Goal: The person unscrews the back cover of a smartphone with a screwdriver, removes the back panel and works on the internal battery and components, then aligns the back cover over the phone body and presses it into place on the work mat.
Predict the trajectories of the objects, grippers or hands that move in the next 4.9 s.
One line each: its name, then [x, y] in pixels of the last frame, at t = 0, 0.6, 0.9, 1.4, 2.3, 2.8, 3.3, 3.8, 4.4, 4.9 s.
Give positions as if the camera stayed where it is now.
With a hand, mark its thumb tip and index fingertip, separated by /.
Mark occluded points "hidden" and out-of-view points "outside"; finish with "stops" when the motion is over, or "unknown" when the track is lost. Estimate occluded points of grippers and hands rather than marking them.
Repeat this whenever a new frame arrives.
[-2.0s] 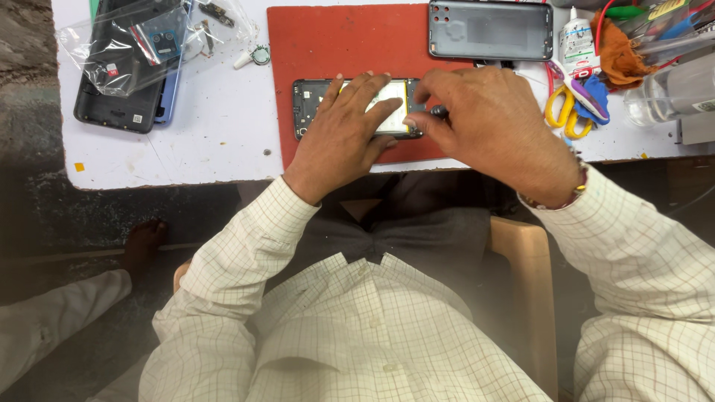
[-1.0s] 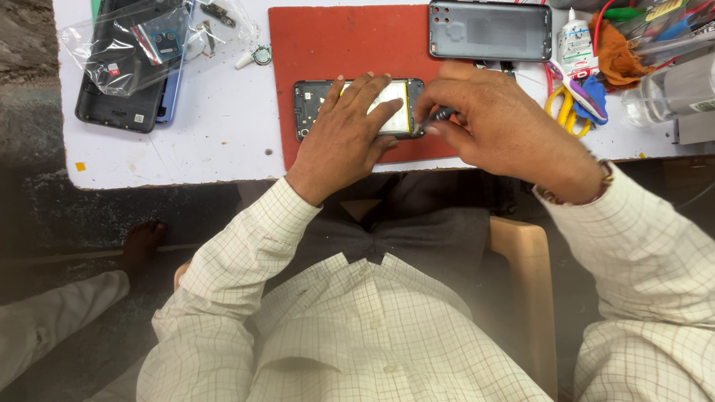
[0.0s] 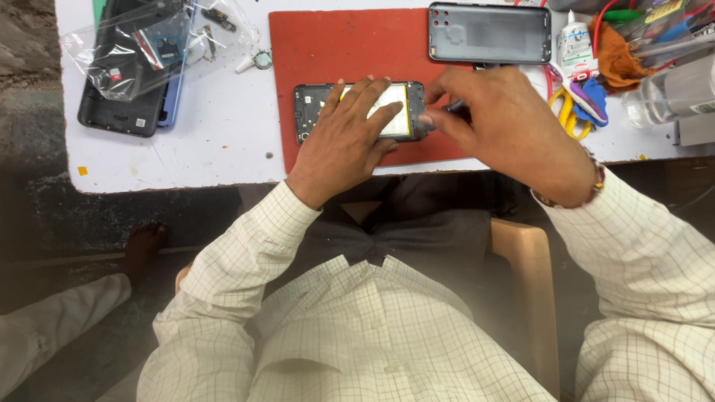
grey precision screwdriver: [447, 111] [435, 110] [453, 90] [481, 89] [460, 98] [435, 86] [443, 81] [457, 90] [444, 109] [440, 115]
left hand: [395, 147]/[398, 105] [391, 131]/[385, 117] [331, 89]/[324, 85] [254, 86]/[241, 73] [358, 135]/[345, 106] stops
right hand: [428, 121]/[434, 100] [437, 120]/[433, 101] [448, 100]/[451, 86] [474, 97]/[482, 78] [454, 106]/[451, 78] [419, 100]/[427, 67] [421, 102]/[433, 63] [457, 99]/[449, 89] [450, 112]/[449, 101] [443, 122]/[445, 103]

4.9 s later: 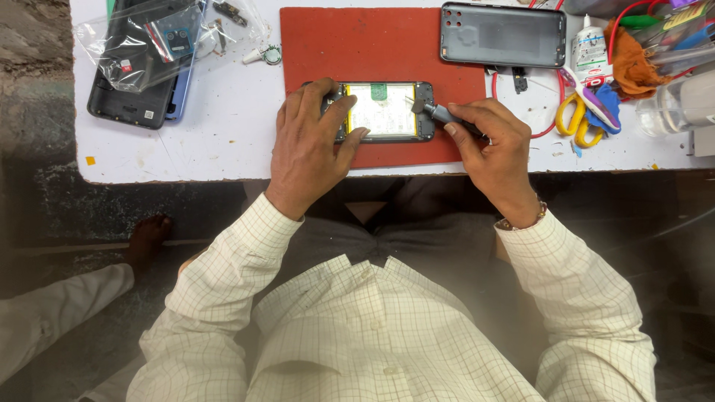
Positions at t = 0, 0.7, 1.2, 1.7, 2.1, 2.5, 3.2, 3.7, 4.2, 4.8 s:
grey precision screwdriver: [449, 117] [450, 120] [472, 109] [454, 123] [448, 123] [446, 116] [444, 126] [443, 124] stops
left hand: [361, 133]/[350, 101] [361, 133]/[350, 101] [362, 132]/[351, 99] [428, 103]/[421, 91] [422, 99]/[420, 88] [391, 74]/[387, 68] [383, 106]/[381, 106] [383, 106]/[382, 106] [383, 107]/[381, 105] [377, 105]/[379, 102]
right hand: [451, 124]/[454, 105] [455, 122]/[456, 105] [490, 114]/[480, 102] [472, 117]/[453, 115] [465, 119]/[450, 115] [458, 122]/[452, 108] [445, 139]/[453, 118] [443, 137]/[452, 119] [440, 141]/[450, 124] [445, 132]/[453, 116]

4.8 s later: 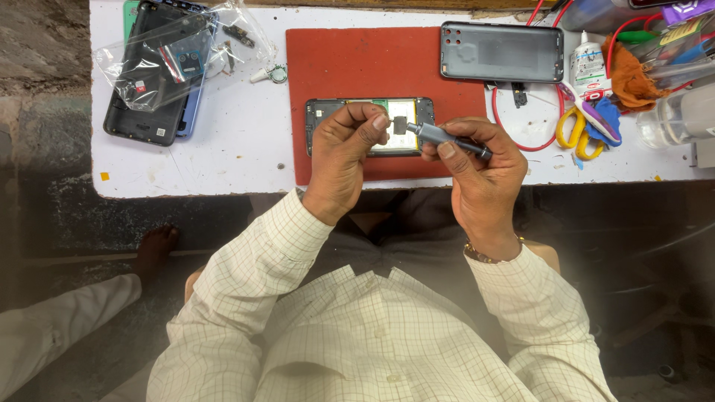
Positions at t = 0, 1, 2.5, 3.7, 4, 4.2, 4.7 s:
grey precision screwdriver: [440, 136] [486, 136] [448, 138] [436, 134] [439, 133] [442, 127] [437, 136]
left hand: [379, 119]/[381, 117] [370, 118]/[368, 106] [394, 143]/[395, 135] [389, 165]/[387, 139] [418, 164]/[402, 100] [422, 126]/[385, 12] [398, 105]/[396, 9]
right hand: [447, 146]/[454, 130] [486, 144]/[497, 131] [437, 149]/[437, 129] [428, 141]/[423, 109] [416, 159]/[411, 93] [422, 148]/[429, 74] [417, 155]/[429, 76]

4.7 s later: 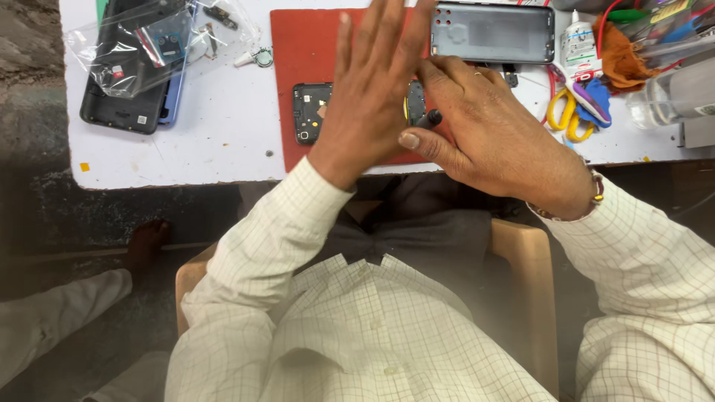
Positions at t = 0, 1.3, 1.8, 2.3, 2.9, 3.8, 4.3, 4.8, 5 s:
grey precision screwdriver: [428, 119] [427, 119] [431, 114] [437, 112] [431, 119] [446, 120] [463, 116] [543, 111] [538, 119]
left hand: [388, 90]/outside [414, 142]/[383, 63] [404, 82]/outside [397, 89]/outside [384, 148]/[380, 99] [374, 144]/[402, 132] [373, 143]/[401, 129] [352, 148]/[331, 88] [303, 112]/[278, 70]
right hand: [408, 139]/[419, 58] [402, 151]/[411, 78] [404, 133]/[419, 54] [412, 131]/[434, 53] [427, 137]/[419, 95] [439, 133]/[431, 107] [453, 126]/[454, 94] [540, 107]/[562, 96] [540, 119]/[557, 112]

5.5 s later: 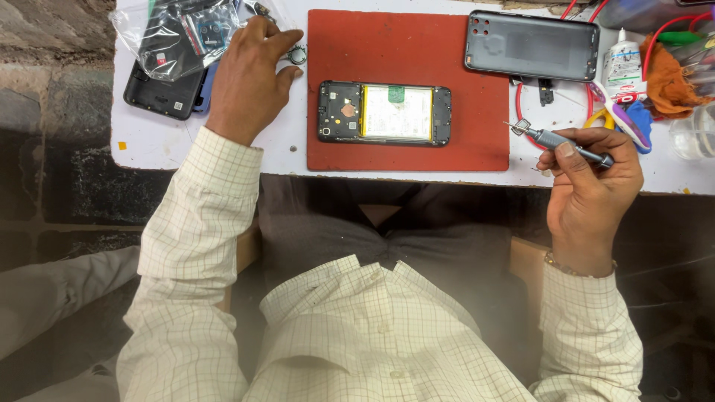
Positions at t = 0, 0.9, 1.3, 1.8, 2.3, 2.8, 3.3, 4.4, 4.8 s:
grey precision screwdriver: [559, 143] [543, 94] [390, 41] [407, 40] [407, 40] [428, 51] [425, 55] [430, 55] [435, 48]
small round screw holder: [297, 55] [310, 24] [359, 14] [376, 34] [375, 48] [383, 43] [381, 48] [385, 42] hidden
clear plastic bag of parts: [188, 33] [188, 33] [188, 33] [188, 33] [207, 48] [210, 52] stops
left hand: [298, 70]/[296, 35] [310, 18]/[309, 13] [348, 9]/[347, 9] [304, 37]/[299, 29] [377, 65]/[373, 24] [391, 59]/[383, 39] [393, 40]/[379, 39] [374, 28]/[374, 26] [372, 31]/[369, 20]
right hand: [565, 145]/[581, 142] [558, 92]/[598, 55] [354, 32]/outside [373, 42]/[379, 13] [380, 52]/[382, 8] [398, 46]/[397, 13] [388, 56]/[396, 15] [393, 45]/[403, 12] [409, 25]/[415, 2]

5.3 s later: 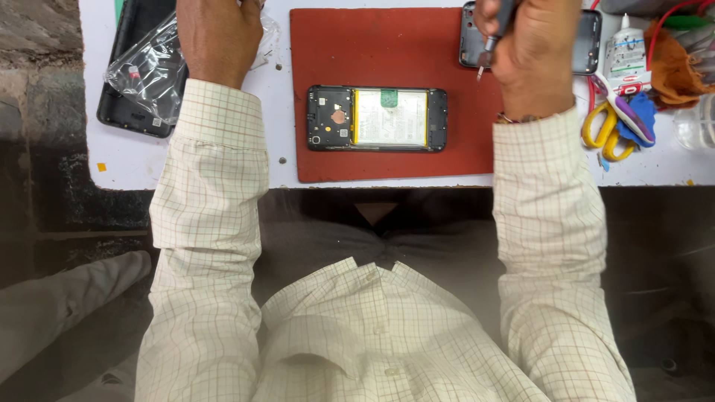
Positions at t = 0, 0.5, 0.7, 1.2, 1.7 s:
grey precision screwdriver: [498, 28] [541, 121] [515, 131] [488, 122] [493, 126]
clear plastic bag of parts: [168, 67] [184, 66] [192, 65] stops
right hand: outside [505, 120]/[509, 85] [466, 157]/[482, 92] [442, 156]/[475, 63] [447, 156]/[488, 69]

